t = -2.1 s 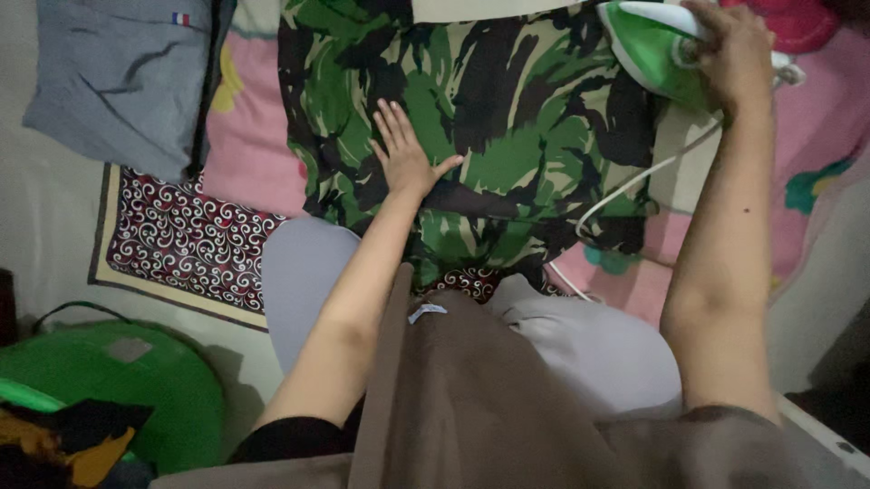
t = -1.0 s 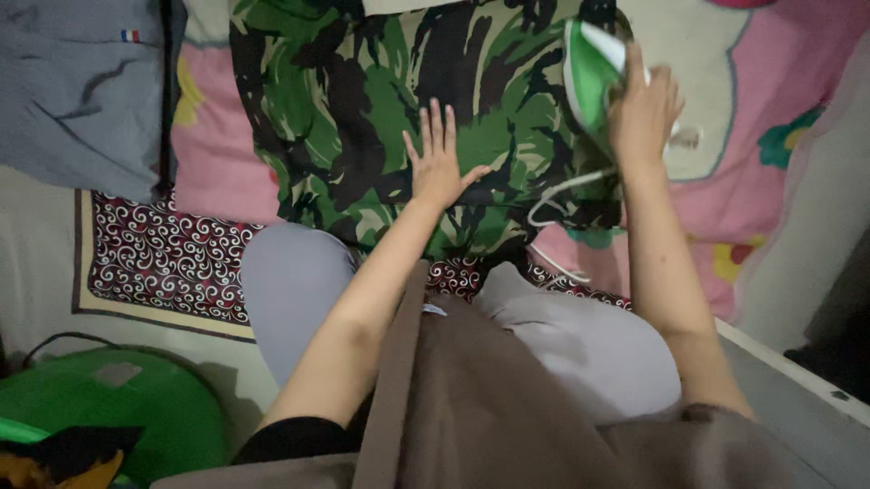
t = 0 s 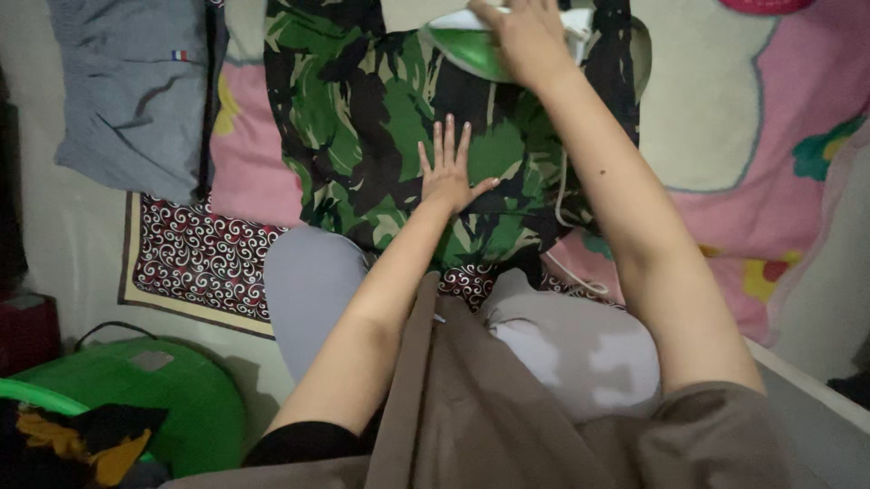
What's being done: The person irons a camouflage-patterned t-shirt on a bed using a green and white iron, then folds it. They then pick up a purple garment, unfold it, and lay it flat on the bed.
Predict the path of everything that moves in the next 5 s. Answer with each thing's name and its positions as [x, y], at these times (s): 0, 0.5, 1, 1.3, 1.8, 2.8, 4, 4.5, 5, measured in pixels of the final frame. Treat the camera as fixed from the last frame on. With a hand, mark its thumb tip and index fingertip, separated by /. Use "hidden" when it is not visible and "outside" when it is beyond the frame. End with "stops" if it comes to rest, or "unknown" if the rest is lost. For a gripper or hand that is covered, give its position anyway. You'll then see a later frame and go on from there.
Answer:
green and white iron: [500, 43] [622, 94] [616, 66] [643, 146] [777, 126] [745, 99] stops
camouflage t-shirt: [451, 133] [451, 133] [451, 133] [451, 133] [451, 133] [451, 133] [439, 85] [431, 91] [496, 29]
left hand: [498, 183]/[465, 124] [495, 184]/[461, 126] [495, 187]/[465, 129] [488, 194]/[461, 137] [486, 215]/[461, 161] [458, 244]/[467, 214] [321, 170]/[307, 155] [297, 124]/[319, 112] unknown
right hand: [505, 34]/[487, 6] [632, 84]/[658, 46] [633, 44]/[645, 32] [655, 142]/[670, 104] [756, 159]/[827, 138] [459, 130]/[446, 92] outside [552, 113]/[558, 52] outside

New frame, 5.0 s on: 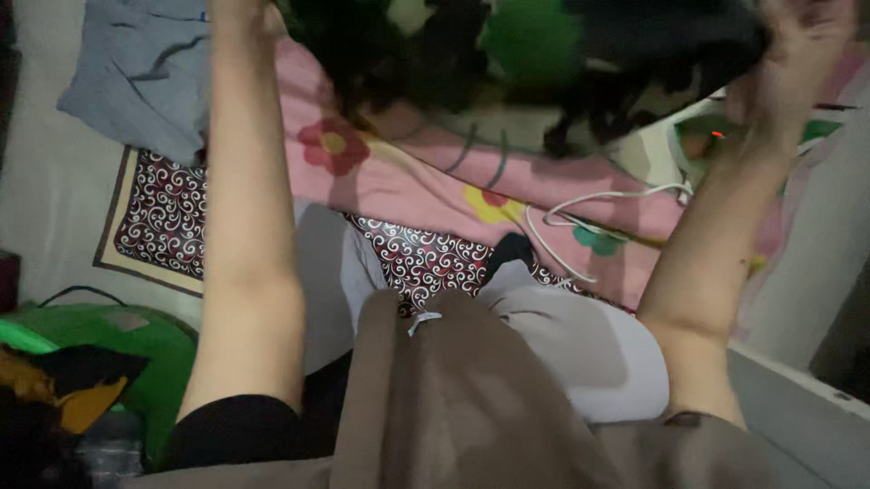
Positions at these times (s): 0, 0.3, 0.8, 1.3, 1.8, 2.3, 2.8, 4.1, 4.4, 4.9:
green and white iron: [727, 147] [727, 147] [727, 147] [727, 147] [727, 147] [727, 147] [642, 80] hidden [558, 61] [561, 61]
camouflage t-shirt: [523, 57] [459, 58] [398, 92] [398, 79] [406, 81] [401, 87] stops
right hand: [752, 9]/outside [604, 134]/[629, 85] [554, 135]/[567, 121] [557, 125]/[582, 112] [595, 85]/[611, 64] [681, 173]/[725, 213] [646, 95]/[660, 66] unknown

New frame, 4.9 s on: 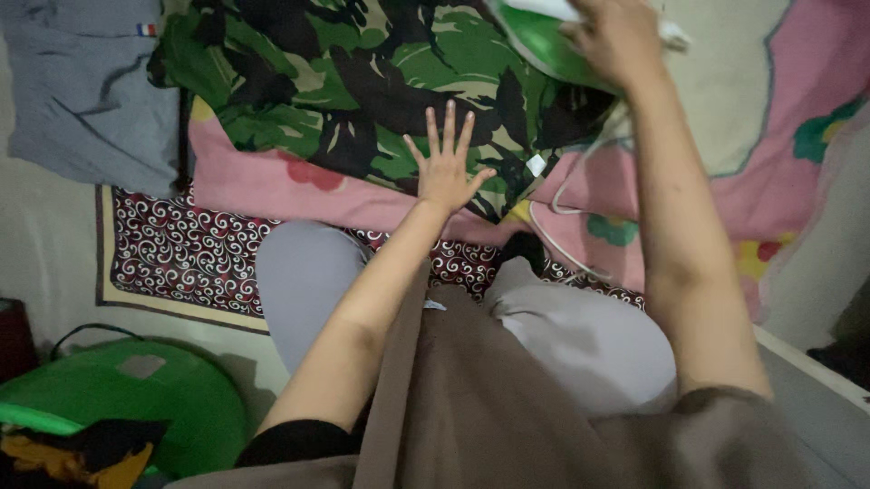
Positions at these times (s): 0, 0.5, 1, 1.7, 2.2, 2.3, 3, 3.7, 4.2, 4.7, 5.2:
green and white iron: [574, 38] [538, 57] [599, 126] [635, 78] [634, 55] [655, 50] [565, 15] [688, 51] [823, 81] [817, 93] [820, 112]
left hand: [495, 174]/[469, 112] [492, 176]/[461, 112] [486, 176]/[452, 115] [482, 181]/[448, 119] [506, 164]/[464, 104] [522, 166]/[490, 102] [523, 168]/[458, 108] [517, 172]/[465, 109] [508, 179]/[469, 110] [505, 178]/[466, 108] [506, 153]/[478, 111]
right hand: [565, 32]/[576, 6] [533, 63]/[524, 21] [583, 125]/[579, 84] [615, 62]/[625, 25] [610, 48]/[622, 12] [633, 33]/[650, 0] [518, 29]/[510, 2] [662, 43]/[685, 7] [791, 91]/[839, 74] [738, 120]/[798, 128] [590, 98]/[655, 56]

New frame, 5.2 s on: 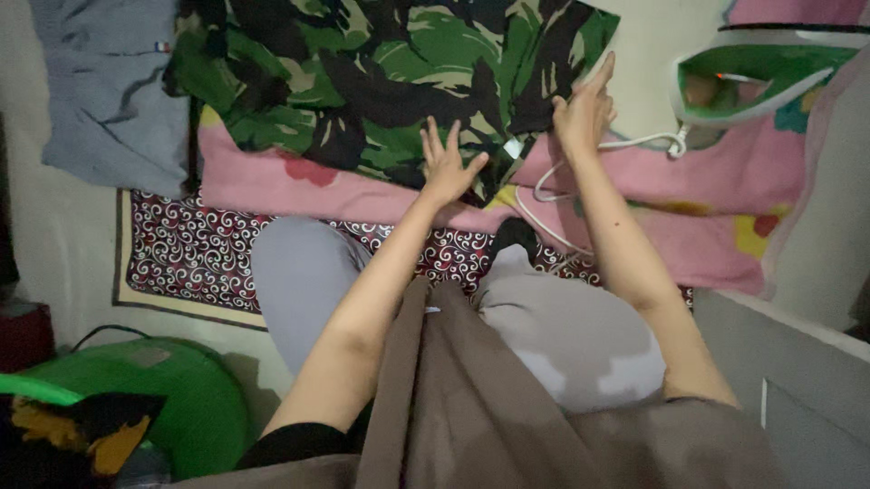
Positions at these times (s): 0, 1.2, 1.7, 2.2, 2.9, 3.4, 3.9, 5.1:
green and white iron: [761, 77] [761, 77] [761, 77] [761, 77] [761, 77] [761, 77] [701, 71] [499, 165]
camouflage t-shirt: [383, 82] [360, 104] [415, 66] [480, 36] [445, 94] stops
left hand: [486, 160]/[456, 122] [317, 120]/[332, 111] unknown
right hand: [562, 100]/[618, 54] [531, 99]/[523, 95] outside [725, 72]/[730, 65] [628, 161]/[635, 154] [646, 155]/[660, 154] [720, 82]/[790, 59] [589, 155]/[586, 109]

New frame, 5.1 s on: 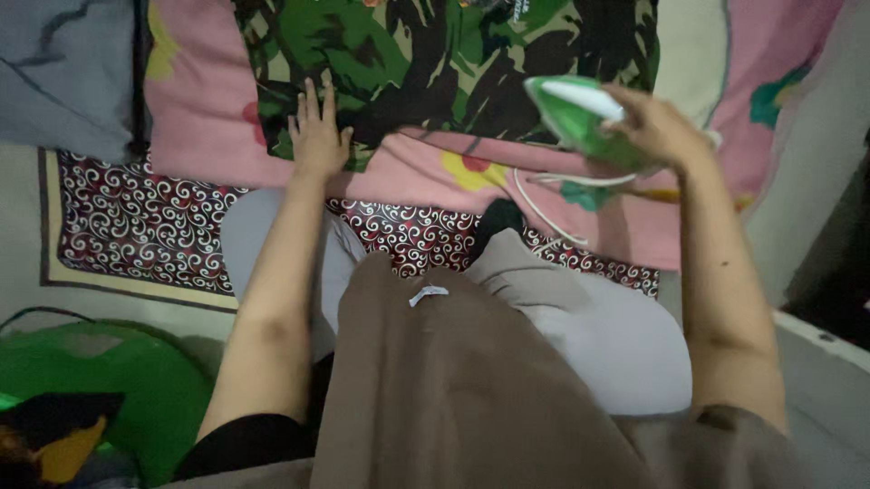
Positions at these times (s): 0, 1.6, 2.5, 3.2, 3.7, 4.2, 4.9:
green and white iron: [601, 120] [290, 41] [385, 134] [603, 82] [647, 27] [705, 30] [636, 109]
left hand: [348, 128]/[325, 81] [263, 89]/[269, 100] [253, 93]/[257, 104] [477, 116]/[432, 58] [482, 126]/[437, 65] [479, 131]/[436, 70] [470, 136]/[438, 69]
right hand: [602, 134]/[603, 87] [334, 26]/[333, 9] [487, 124]/[478, 84] [618, 85]/[633, 48] [638, 32]/outside outside [598, 135]/[582, 97]

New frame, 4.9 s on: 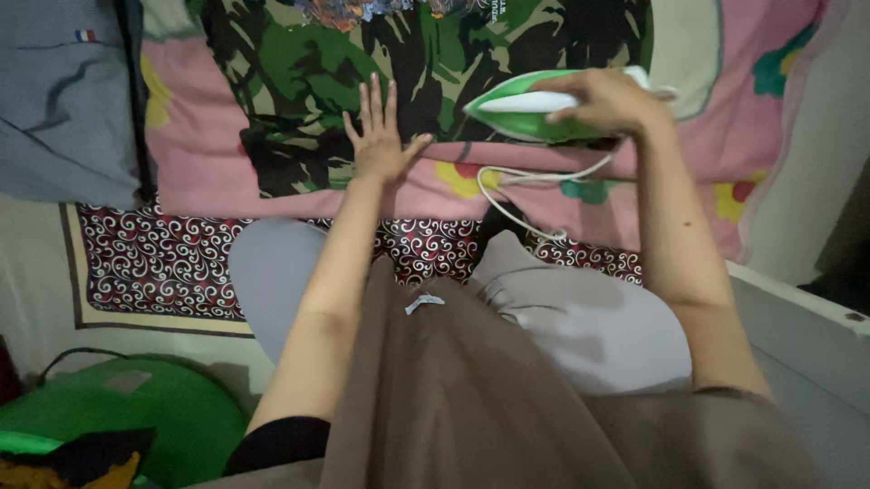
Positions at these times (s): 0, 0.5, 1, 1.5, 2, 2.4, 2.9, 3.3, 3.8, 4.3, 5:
green and white iron: [557, 106] [626, 104] [515, 107] [668, 78] [773, 37] [747, 45] [756, 39] [756, 39] [756, 39] [756, 39] [639, 23]
camouflage t-shirt: [428, 73] [428, 73] [428, 73] [428, 73] [428, 73] [428, 73] [428, 73] [450, 66] [463, 94] [441, 80] [441, 80]
left hand: [433, 139]/[389, 77] [366, 133]/[368, 86] [368, 133]/[367, 86] [365, 137]/[366, 87] [366, 135]/[364, 84] [366, 143]/[363, 88] [310, 112]/[262, 83] [269, 128]/[235, 80] [293, 187]/[283, 168] [292, 57]/[242, 12] outside
right hand: [554, 123]/[535, 86] [629, 112]/[620, 67] [498, 117]/[493, 81] [675, 63]/[696, 71] [733, 76]/[788, 35] [706, 74]/[771, 79] [598, 116]/[634, 86] [615, 142]/[631, 121] [623, 208]/[633, 192] [653, 80]/[690, 75] [681, 51]/[680, 9]

